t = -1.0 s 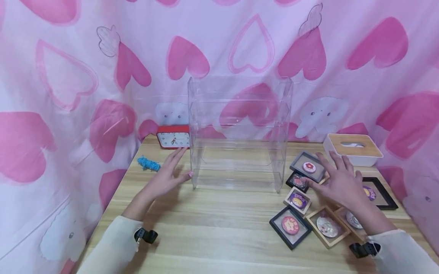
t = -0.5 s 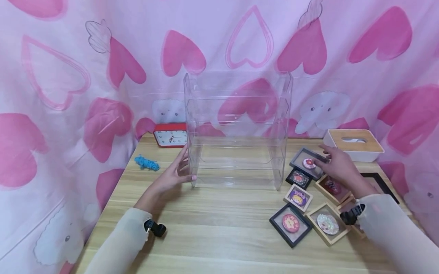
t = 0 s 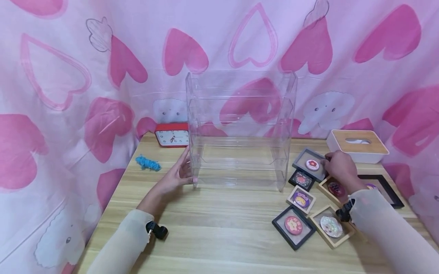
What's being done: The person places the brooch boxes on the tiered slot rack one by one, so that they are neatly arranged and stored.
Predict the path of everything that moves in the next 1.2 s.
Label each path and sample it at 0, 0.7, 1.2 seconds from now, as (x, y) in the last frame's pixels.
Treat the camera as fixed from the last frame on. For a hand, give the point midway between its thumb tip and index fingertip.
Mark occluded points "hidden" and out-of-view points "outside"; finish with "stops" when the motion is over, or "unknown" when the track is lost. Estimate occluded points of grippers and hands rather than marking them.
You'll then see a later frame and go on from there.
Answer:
gray brooch box with red flower badge: (312, 164) (314, 158) (335, 124)
right hand: (328, 160) (333, 147) (357, 113)

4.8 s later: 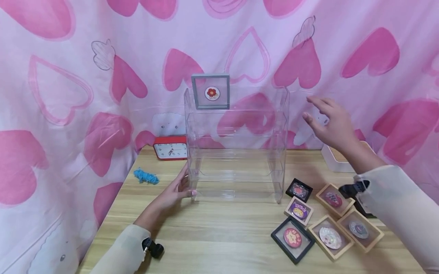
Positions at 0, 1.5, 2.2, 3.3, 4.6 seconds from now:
black brooch box with purple and yellow badge: (366, 205) (366, 205) (370, 198) (362, 166) (306, 89)

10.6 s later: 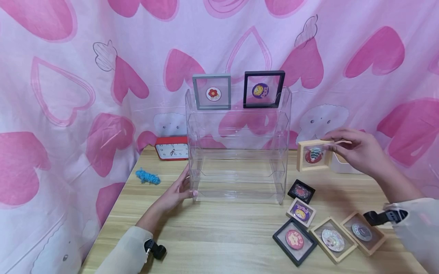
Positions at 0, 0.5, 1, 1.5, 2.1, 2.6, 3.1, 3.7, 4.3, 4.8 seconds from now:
wooden brooch box with red and green badge: (315, 155) (281, 133) (246, 116) (232, 121) (215, 122) stops
right hand: (328, 145) (296, 122) (257, 108) (240, 111) (222, 113) (219, 114) (219, 114) (219, 114) (220, 113) (248, 118)

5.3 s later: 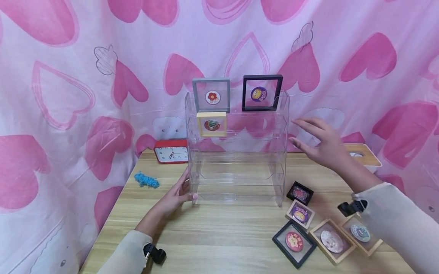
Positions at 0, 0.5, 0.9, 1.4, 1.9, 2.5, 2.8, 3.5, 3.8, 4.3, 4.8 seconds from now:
wooden brooch box with white badge: (332, 241) (332, 241) (332, 241) (332, 241) (333, 238) (330, 222) (323, 207) (302, 160) (290, 144) (271, 114) (261, 119)
right hand: (294, 133) (317, 172) (320, 204) (325, 228) (326, 224) (328, 208) (327, 193) (317, 151) (305, 135) (287, 107) (273, 111)

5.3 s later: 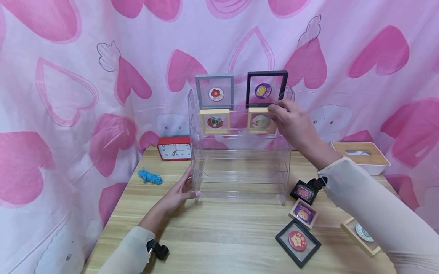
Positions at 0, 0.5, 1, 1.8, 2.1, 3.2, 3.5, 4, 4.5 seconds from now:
small black brooch box with red badge: (303, 193) (303, 193) (303, 193) (304, 192) (306, 191) (290, 151) (257, 147) (231, 149) (219, 149)
right hand: (271, 113) (294, 117) (304, 165) (300, 185) (304, 182) (301, 145) (266, 143) (234, 144) (224, 145)

